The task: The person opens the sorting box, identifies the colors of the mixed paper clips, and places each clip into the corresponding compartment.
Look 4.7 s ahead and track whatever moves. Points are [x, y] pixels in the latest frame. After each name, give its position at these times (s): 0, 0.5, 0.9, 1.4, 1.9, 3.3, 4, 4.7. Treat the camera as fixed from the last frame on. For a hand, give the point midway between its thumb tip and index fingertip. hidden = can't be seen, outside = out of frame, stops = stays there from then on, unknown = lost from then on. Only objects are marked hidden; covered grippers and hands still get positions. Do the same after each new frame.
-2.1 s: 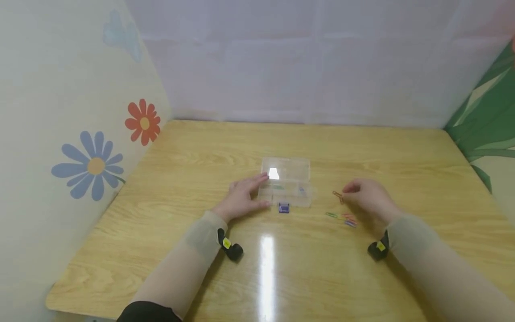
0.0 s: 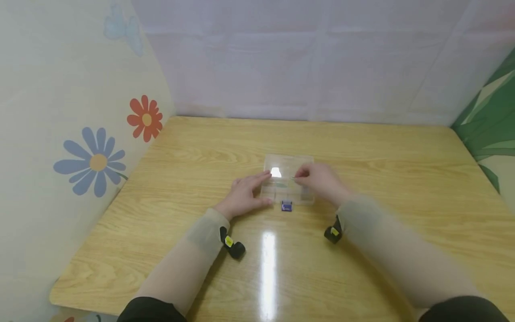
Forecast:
green paper clip: [292, 181] [278, 182] [279, 183] [280, 187] stops
red paper clip: [351, 215] [351, 215] [351, 215] [351, 215] [351, 215] [346, 215] [333, 195] [306, 191]
right hand: [286, 181] [273, 183] [273, 182] [292, 184] [330, 186] [340, 216] [323, 195] [300, 191]

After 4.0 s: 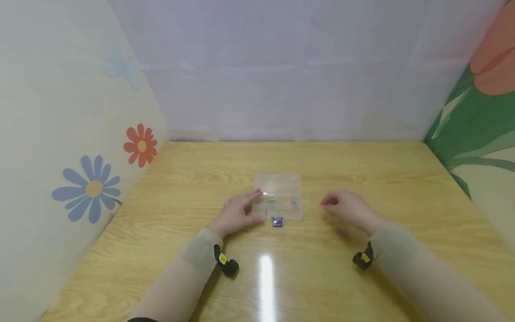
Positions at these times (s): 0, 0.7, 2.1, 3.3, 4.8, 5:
red paper clip: [322, 206] [296, 204] [295, 212] stops
yellow paper clip: [332, 210] [332, 210] [332, 210] [330, 209] [306, 195] [298, 198]
right hand: [312, 206] [290, 204] [321, 212] [325, 213] [301, 197] [293, 198]

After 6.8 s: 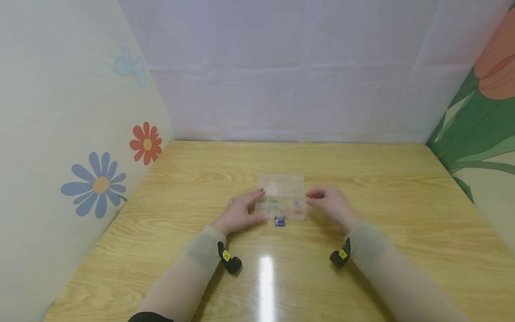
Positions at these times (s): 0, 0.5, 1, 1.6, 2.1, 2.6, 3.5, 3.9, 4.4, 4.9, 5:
brown paper clip: [328, 210] [328, 210] [328, 210] [326, 210] [326, 209] [326, 210] [326, 210] [326, 208] [323, 202] [314, 198] [313, 198]
right hand: [297, 198] [316, 198] [320, 204] [319, 209] [316, 210] [318, 212] [318, 211] [317, 210] [315, 204] [309, 200] [307, 200]

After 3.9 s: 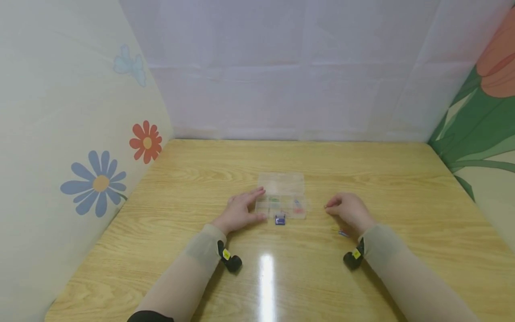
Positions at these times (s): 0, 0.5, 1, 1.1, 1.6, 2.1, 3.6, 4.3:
brown paper clip: [326, 207] [323, 201] [315, 197] [313, 197] [302, 197] [292, 199] [282, 207] [286, 209]
right hand: [318, 209] [316, 203] [309, 199] [307, 199] [297, 199] [287, 202] [275, 207] [282, 206]

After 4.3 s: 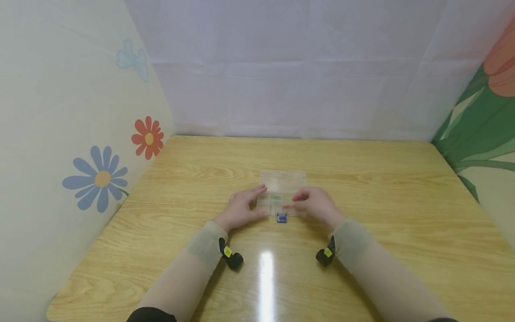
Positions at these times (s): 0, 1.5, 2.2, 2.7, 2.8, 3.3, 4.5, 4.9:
pink paper clip: [345, 230] [345, 230] [345, 230] [345, 230] [345, 230] [344, 229] [331, 213] [319, 207]
right hand: [284, 204] [314, 203] [330, 219] [336, 230] [337, 230] [337, 230] [322, 210] [311, 205]

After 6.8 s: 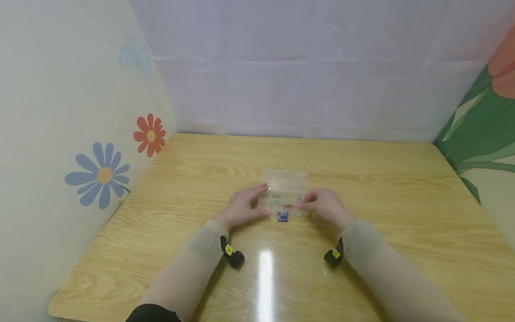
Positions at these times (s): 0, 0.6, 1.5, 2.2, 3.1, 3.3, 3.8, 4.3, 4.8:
yellow paper clip: [338, 227] [338, 227] [338, 227] [338, 227] [339, 226] [339, 226] [338, 225] [336, 218] [326, 207]
right hand: [292, 207] [292, 207] [313, 208] [327, 217] [332, 226] [332, 226] [331, 225] [328, 216] [318, 206]

